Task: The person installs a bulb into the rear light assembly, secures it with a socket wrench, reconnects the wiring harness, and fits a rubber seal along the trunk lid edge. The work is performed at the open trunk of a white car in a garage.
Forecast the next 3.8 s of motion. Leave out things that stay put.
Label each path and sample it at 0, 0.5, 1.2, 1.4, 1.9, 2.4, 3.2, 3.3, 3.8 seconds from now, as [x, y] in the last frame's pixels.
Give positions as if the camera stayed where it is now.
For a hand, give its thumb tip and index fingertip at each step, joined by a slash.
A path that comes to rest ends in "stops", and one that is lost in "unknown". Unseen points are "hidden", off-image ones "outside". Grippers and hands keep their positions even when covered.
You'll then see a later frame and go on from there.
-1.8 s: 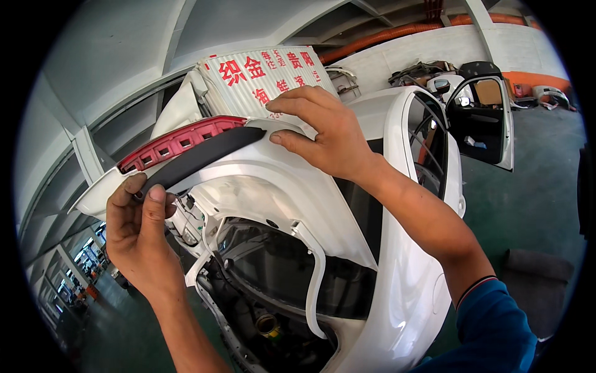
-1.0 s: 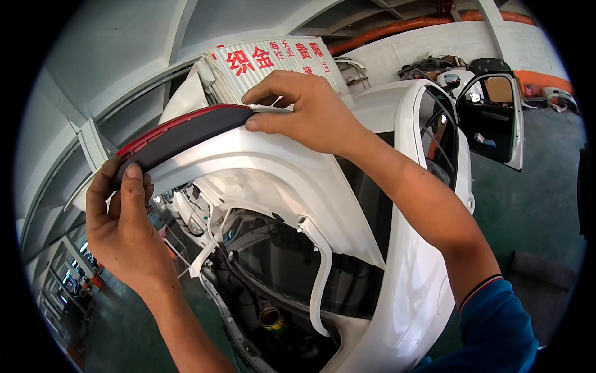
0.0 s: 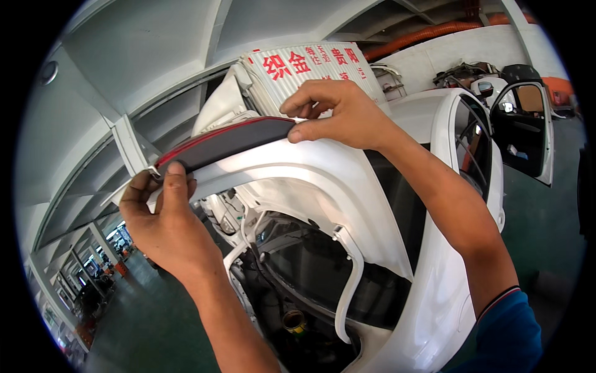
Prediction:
left hand: [171, 163]/[150, 171] [182, 170]/[175, 146] [189, 179]/[195, 151] [185, 175]/[193, 150] [183, 175]/[189, 150] [191, 176]/[191, 147] [225, 162]/[195, 135] [226, 161]/[196, 135] [199, 161]/[179, 143]
right hand: [293, 140]/[285, 114] [295, 141]/[287, 116] [294, 141]/[285, 121] [294, 142]/[284, 121] [293, 144]/[286, 122] [280, 152]/[267, 115] [258, 156]/[256, 124] [257, 156]/[260, 126] [246, 134]/[244, 122]

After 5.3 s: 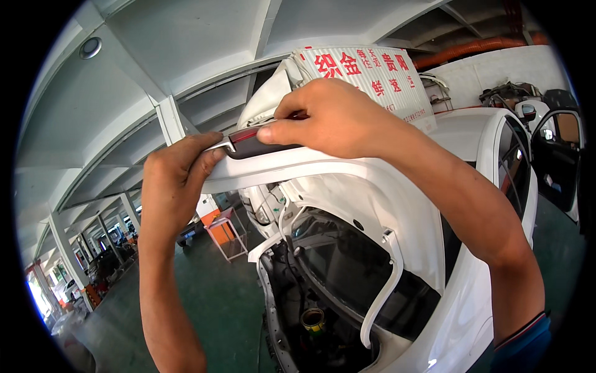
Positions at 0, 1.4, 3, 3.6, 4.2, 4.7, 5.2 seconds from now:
black rubber seal strip: [265, 148] [289, 133] [268, 150] [293, 135] [293, 134] [293, 134] [275, 140]
white trunk lid: [340, 191] [340, 183] [329, 162] [327, 166] [329, 160] [331, 155] [335, 166]
left hand: [218, 152]/[217, 137] [210, 149]/[211, 135] [176, 161]/[182, 143] [175, 166]/[175, 144] unknown
right hand: [262, 137]/[294, 132] [340, 126]/[340, 116] [272, 120]/[285, 102] [331, 121]/[321, 79] [351, 114]/[337, 90] [361, 131]/[347, 95] [324, 164]/[288, 137]

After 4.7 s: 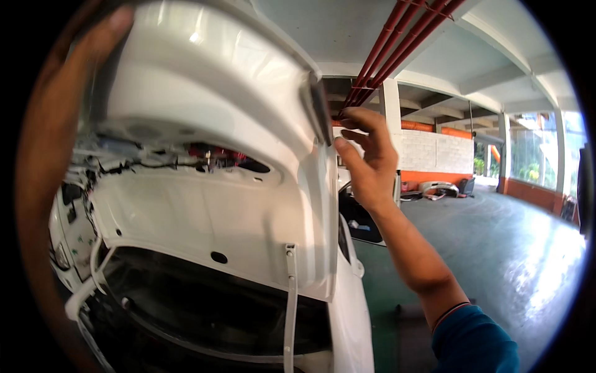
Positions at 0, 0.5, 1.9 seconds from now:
black rubber seal strip: [319, 110] [307, 106] [304, 127]
white trunk lid: [219, 168] [259, 168] [324, 191]
left hand: [118, 18]/[118, 2] [99, 42]/[107, 28] [307, 140]/[321, 115]
right hand: [342, 137]/[352, 109] [336, 148]/[350, 111] [367, 360]/[362, 358]

